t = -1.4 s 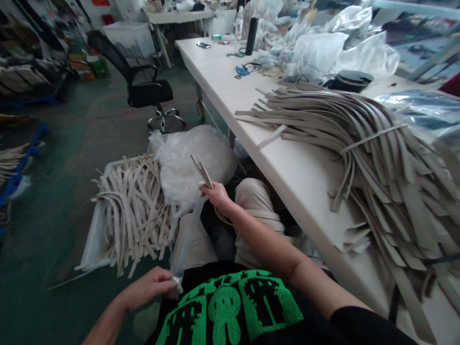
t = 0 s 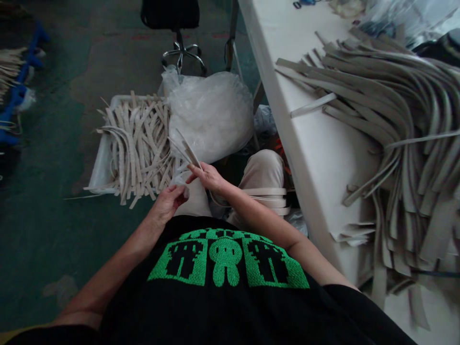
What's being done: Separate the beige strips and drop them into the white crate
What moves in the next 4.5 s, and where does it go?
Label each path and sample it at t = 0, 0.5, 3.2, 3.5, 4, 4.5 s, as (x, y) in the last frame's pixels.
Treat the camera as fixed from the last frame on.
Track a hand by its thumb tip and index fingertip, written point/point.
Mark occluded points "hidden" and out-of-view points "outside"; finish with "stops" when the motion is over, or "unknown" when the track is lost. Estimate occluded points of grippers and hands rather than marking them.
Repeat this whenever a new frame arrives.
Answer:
bunch of beige strips: (193, 158) (203, 160) (210, 172) (205, 169) (208, 171) (229, 159)
clear plastic sleeve: (180, 178) (166, 166) (198, 176) (194, 176) (190, 174) (188, 172)
single beige strip: hidden hidden hidden hidden (196, 172) (212, 191)
left hand: (187, 185)/(182, 189) (149, 159)/(149, 167) (198, 172)/(194, 177) (202, 177)/(196, 175) (203, 181)/(197, 181) (201, 182)/(195, 184)
right hand: (188, 166)/(188, 172) (191, 173)/(200, 178) (213, 187)/(217, 193) (208, 182)/(212, 190) (203, 183)/(208, 190) (210, 168)/(202, 165)

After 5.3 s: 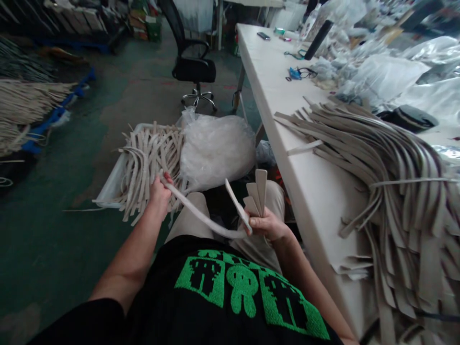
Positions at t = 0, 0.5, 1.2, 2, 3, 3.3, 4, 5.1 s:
bunch of beige strips: (255, 206) (214, 195) (224, 172) (232, 168) (238, 175) (236, 176) (237, 173) (229, 169)
clear plastic sleeve: (198, 213) (200, 203) (195, 218) (194, 197) hidden hidden hidden hidden
single beige strip: (201, 217) (200, 208) (191, 224) (188, 209) (129, 175) hidden hidden hidden
left hand: (162, 175)/(165, 170) (191, 179)/(199, 183) (221, 194)/(215, 202) (158, 218)/(163, 219) (148, 161)/(132, 159) (155, 166)/(152, 163) (171, 174)/(161, 167) (177, 171)/(173, 173)
right hand: (246, 221)/(245, 226) (207, 208)/(211, 210) (210, 184)/(216, 188) (223, 174)/(228, 180) (230, 177)/(229, 181) (229, 178)/(227, 182) (228, 174)/(225, 180) (223, 178)/(220, 182)

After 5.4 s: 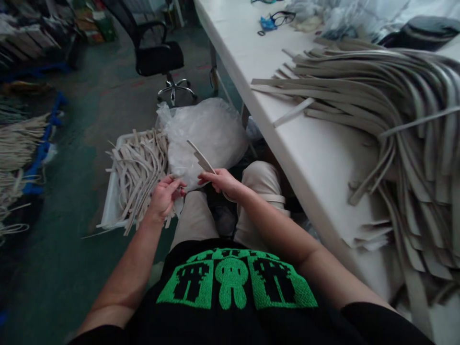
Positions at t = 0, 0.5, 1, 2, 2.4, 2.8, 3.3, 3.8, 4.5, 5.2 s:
bunch of beige strips: (205, 163) (214, 161) (204, 175) (200, 172) (201, 167) (196, 179) (196, 178) (212, 180) (200, 190) (198, 191)
clear plastic sleeve: (178, 196) (199, 196) (191, 199) (200, 197) (199, 196) (196, 199) (197, 196) (178, 188) (184, 185) (190, 187)
left hand: (184, 181)/(180, 181) (203, 206)/(201, 203) (182, 203)/(180, 200) (215, 204)/(213, 208) (200, 197)/(197, 197) (209, 202)/(205, 201) (206, 201)/(203, 203) (179, 183)/(177, 190) (186, 184)/(182, 187) (197, 190)/(192, 191)
right hand: (199, 174)/(199, 179) (203, 180)/(205, 175) (197, 189)/(196, 184) (196, 184)/(198, 186) (198, 177)/(198, 183) (189, 195)/(200, 194) (196, 191)/(200, 192) (204, 185)/(206, 202) (207, 196)/(210, 198) (209, 195)/(212, 194)

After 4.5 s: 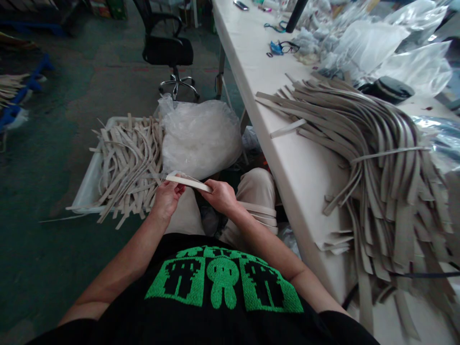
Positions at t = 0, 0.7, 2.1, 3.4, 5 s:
bunch of beige strips: (194, 183) (191, 184) (196, 199) (194, 204) (201, 207)
clear plastic sleeve: (180, 175) (185, 178) (156, 178) (188, 209) hidden
left hand: (182, 174)/(177, 178) (193, 182)/(186, 182) (188, 204)/(185, 199) (199, 213)/(193, 211) (205, 218)/(199, 213)
right hand: (200, 190)/(203, 192) (202, 189)/(205, 189) (200, 210)/(212, 210) (202, 214)/(211, 218) (211, 226)/(220, 224)

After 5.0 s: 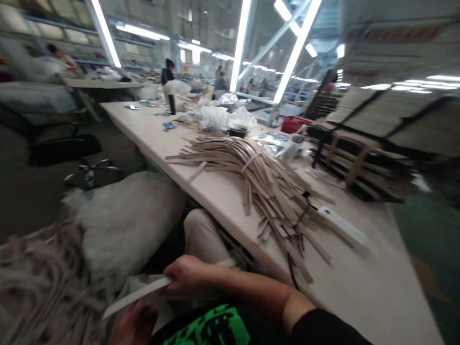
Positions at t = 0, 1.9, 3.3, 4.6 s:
bunch of beige strips: (147, 289) (133, 304) (131, 284) (132, 282)
clear plastic sleeve: hidden (85, 308) (103, 283) (111, 272)
single beige strip: hidden (114, 297) (114, 281) (121, 274)
left hand: (157, 299)/(148, 300) (15, 324)/(22, 316) (127, 291)/(125, 295) (119, 282)/(114, 292)
right hand: (167, 304)/(176, 293) (144, 310)/(149, 313) (139, 293)/(149, 297) (141, 292)/(149, 295)

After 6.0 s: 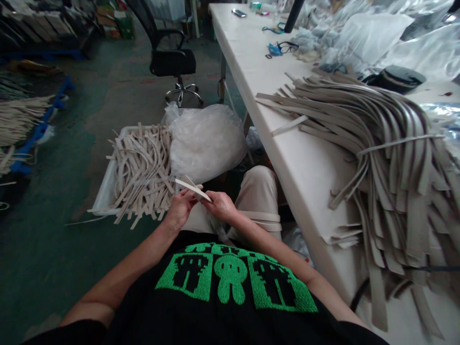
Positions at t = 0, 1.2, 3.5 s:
bunch of beige strips: (198, 192) (207, 152) (207, 157)
clear plastic sleeve: (191, 183) (221, 203) hidden
single beige strip: (197, 188) (228, 211) hidden
left hand: (196, 187)/(196, 187) (215, 217)/(218, 206) (167, 169)/(163, 170)
right hand: (202, 202)/(203, 206) (202, 167)/(201, 175) (202, 162)/(204, 172)

